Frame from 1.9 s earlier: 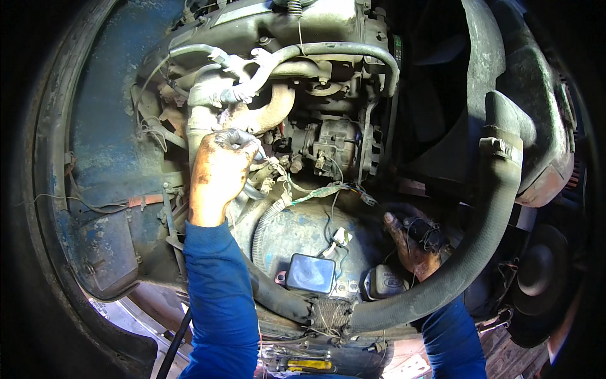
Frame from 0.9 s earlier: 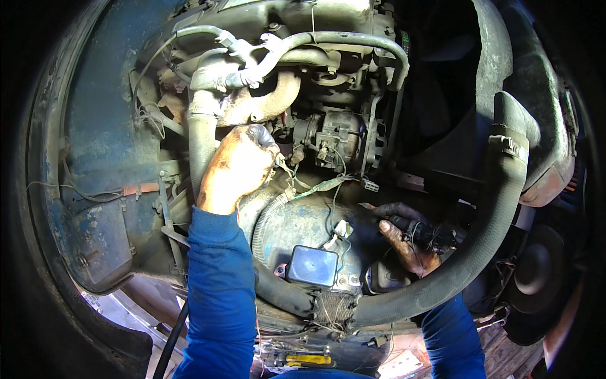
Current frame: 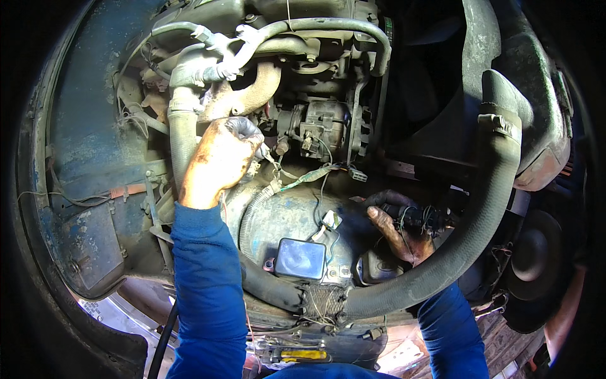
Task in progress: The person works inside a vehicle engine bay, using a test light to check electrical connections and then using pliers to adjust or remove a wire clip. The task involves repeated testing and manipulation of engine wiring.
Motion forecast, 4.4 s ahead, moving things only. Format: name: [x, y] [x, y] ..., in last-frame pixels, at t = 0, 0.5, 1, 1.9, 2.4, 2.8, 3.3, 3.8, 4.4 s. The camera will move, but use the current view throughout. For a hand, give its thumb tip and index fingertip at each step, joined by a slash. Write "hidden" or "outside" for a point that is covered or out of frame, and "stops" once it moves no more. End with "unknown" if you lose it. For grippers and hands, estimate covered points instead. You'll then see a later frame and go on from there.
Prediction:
test light wrapped in green wire: [419, 218] [418, 220] [383, 195] [327, 149] [356, 139] [340, 136] [355, 127] stops
thin red and white lead wire: [224, 208] [234, 211] [243, 212] [237, 218] [247, 307] [235, 216] stops
small beige wire connector: [265, 152] hidden hidden hidden [285, 137] stops
left hand: [256, 141]/[256, 142] [284, 153]/[284, 153] [289, 159]/[285, 158] [274, 154]/[279, 148] [270, 191]/[268, 176] [288, 194]/[287, 163] [283, 194]/[283, 168] [283, 188]/[285, 158] [279, 192]/[276, 169]
right hand: [370, 211]/[371, 207] [369, 213]/[368, 208] [348, 205]/[340, 201] [329, 176]/[323, 155] [327, 159]/[331, 152] [342, 165]/[343, 146] [336, 154]/[343, 144] [331, 150]/[342, 143] [335, 152]/[339, 145]

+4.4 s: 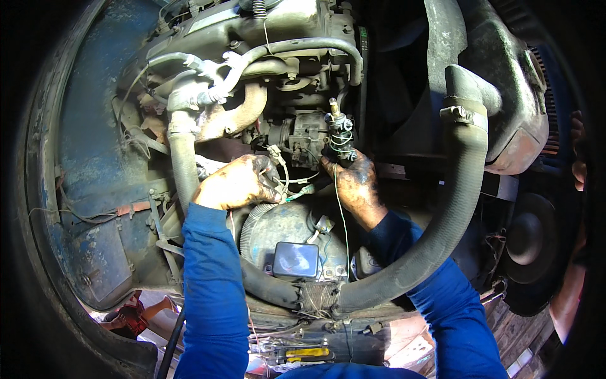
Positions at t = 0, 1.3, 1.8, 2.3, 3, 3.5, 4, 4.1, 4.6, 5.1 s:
test light wrapped in green wire: [340, 135] [339, 137] [324, 142] [314, 152] [317, 154] [314, 151] [318, 147] [318, 148] [317, 147] [393, 177]
thin red and white lead wire: [233, 226] [234, 225] [255, 321] [257, 327] [258, 332] [257, 329] [259, 330] [259, 330] [258, 331] [255, 327]
wiring harness with multi-pin connector: [307, 189] [300, 191] [299, 204] [294, 209] [300, 200] [299, 197] [293, 199] [293, 199] [295, 200] [318, 185]
small beige wire connector: [275, 151] [275, 151] hidden hidden hidden hidden [279, 171] stops
left hand: [274, 201]/[270, 181] [276, 193]/[273, 179] [288, 195]/[287, 195] [301, 196]/[292, 195] [296, 203]/[278, 176] [291, 190]/[286, 175] [284, 182]/[273, 181] [284, 185]/[274, 183] [280, 178]/[271, 181] [272, 175]/[272, 174]
right hand: [323, 161]/[326, 154] [316, 165]/[322, 159] [318, 177]/[311, 168] [320, 179]/[317, 169] [308, 194]/[324, 184] [306, 189]/[322, 178] [307, 174]/[315, 174] [307, 174]/[315, 173] [305, 176]/[314, 174] [393, 192]/[399, 184]

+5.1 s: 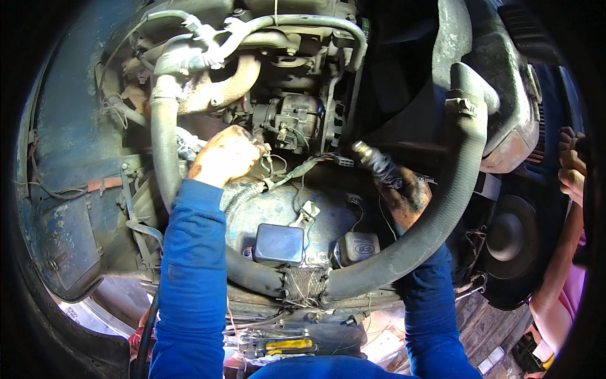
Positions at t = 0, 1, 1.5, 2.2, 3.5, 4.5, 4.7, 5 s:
test light wrapped in green wire: [381, 166] [378, 143] [397, 149] [353, 230] [357, 217] [306, 173] [307, 164] [310, 179]
thin red and white lead wire: [230, 317] [228, 313] [237, 222] [236, 229] [226, 206] [231, 212] [232, 212] [224, 205]
left hand: [254, 155]/[253, 154] [240, 148]/[235, 146] [278, 159]/[285, 148] [284, 177]/[286, 169] [276, 151]/[268, 146] [276, 151]/[272, 152] [275, 139]/[280, 152] [270, 137]/[266, 142]
right hand: [380, 180]/[386, 173] [380, 166]/[383, 156] [353, 175]/[350, 163] [325, 207]/[313, 187] [328, 182]/[326, 163] [300, 150]/[295, 146] [302, 142]/[293, 143] [293, 172]/[290, 153]

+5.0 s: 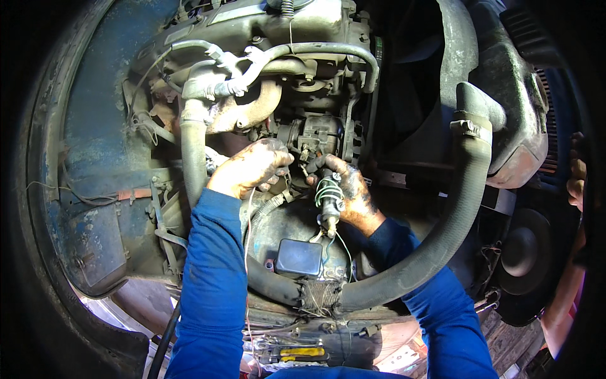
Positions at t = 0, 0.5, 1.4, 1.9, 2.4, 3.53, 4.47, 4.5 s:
test light wrapped in green wire: [329, 197] [324, 198] [348, 219] [390, 218] [413, 196] [392, 134] [406, 136] [406, 136]
thin red and white lead wire: [249, 220] [245, 224] [250, 221] [253, 226] [247, 322] [260, 225] [230, 220] [230, 220]
wiring harness with multi-pin connector: [299, 191] [299, 191] [299, 191] [299, 191] [299, 191] [311, 181] [326, 172] [326, 172]
small beige wire connector: hidden hidden [282, 168] [298, 192] [292, 190] hidden [279, 152] [279, 152]
left hand: [293, 158]/[288, 162] [284, 181]/[288, 173] [275, 168]/[267, 165] [293, 185]/[287, 170] [287, 185]/[279, 172] [309, 170]/[304, 166] [231, 135]/[226, 131] [232, 133]/[228, 130]
right hand: [314, 191]/[311, 173] [312, 188]/[310, 170] [328, 195]/[333, 165] [383, 210]/[389, 194] [378, 201]/[385, 195] [343, 169]/[332, 161] [366, 176]/[367, 178] [366, 177]/[367, 179]

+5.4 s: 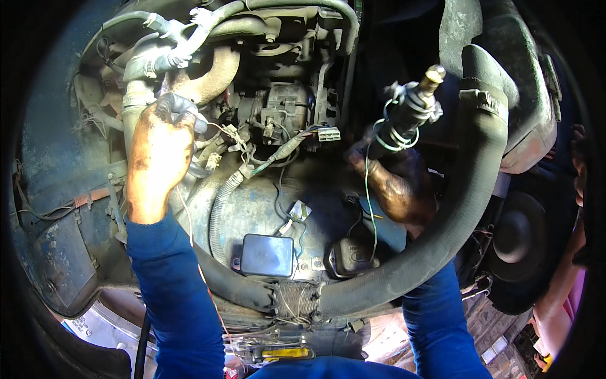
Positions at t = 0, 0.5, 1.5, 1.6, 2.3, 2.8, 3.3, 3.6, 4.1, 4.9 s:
test light wrapped in green wire: [402, 118] [312, 180] [312, 181] [317, 172] [317, 163] [319, 167] [313, 146] [329, 153] [343, 147] [348, 130]
thin red and white lead wire: [187, 213] [184, 214] [182, 213] [182, 217] [189, 216] [189, 218] [191, 218] [189, 220] [191, 227] [193, 221]
wiring harness with multi-pin connector: [289, 147] [289, 147] [289, 147] [289, 147] [289, 147] [289, 147] [271, 157] [291, 168] [294, 172] [297, 169]
left hand: [190, 115]/[193, 116] [185, 115]/[184, 119] [185, 114]/[185, 119] [189, 115]/[191, 115] [190, 121]/[187, 113] [194, 122]/[190, 117] [191, 120]/[187, 116] [191, 126]/[189, 123] [221, 156]/[221, 144] [209, 124]/[214, 127]
right hand: [355, 156]/[351, 143] [322, 217]/[320, 193] [340, 218]/[335, 201] [340, 215]/[338, 194] [344, 173]/[344, 117] [347, 171]/[341, 111] [343, 164]/[346, 136] [334, 183]/[335, 184] [339, 182]/[338, 187] [343, 176]/[342, 177]

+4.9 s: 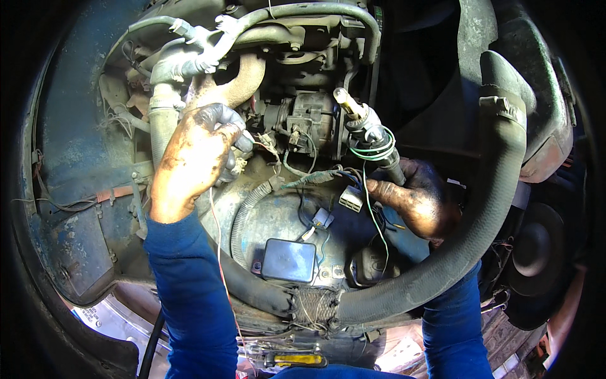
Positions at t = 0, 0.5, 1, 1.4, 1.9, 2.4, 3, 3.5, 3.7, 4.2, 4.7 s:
test light wrapped in green wire: [372, 139] [381, 134] [402, 122] [391, 119] [385, 122] [391, 119] [414, 119] [459, 181] [440, 209] [439, 192] [439, 207]
thin red and white lead wire: [217, 223] [215, 223] [216, 222] [215, 220] [215, 220] [214, 221] [214, 220] [236, 326] [255, 237] [273, 229] [271, 237]
wiring harness with multi-pin connector: [322, 176] [321, 174] [317, 167] [313, 158] [313, 153] [313, 154] [313, 153] [313, 153] [327, 142] [340, 139] [345, 151]
left hand: [236, 129]/[241, 132] [231, 131]/[232, 133] [230, 133]/[228, 130] [229, 126]/[226, 128] [230, 130]/[230, 129] [228, 127]/[227, 129] [229, 130]/[230, 130] [294, 166]/[289, 160] [313, 160]/[308, 151] [338, 157]/[332, 156] [343, 157]/[338, 151]
right hand: [367, 184]/[365, 185] [370, 178]/[366, 180] [378, 166]/[369, 169] [371, 165]/[362, 169] [372, 163]/[361, 159] [371, 166]/[361, 163] [383, 161]/[381, 144] [382, 170]/[386, 157] [374, 165]/[375, 162] [371, 158]/[375, 156] [368, 172]/[372, 167]

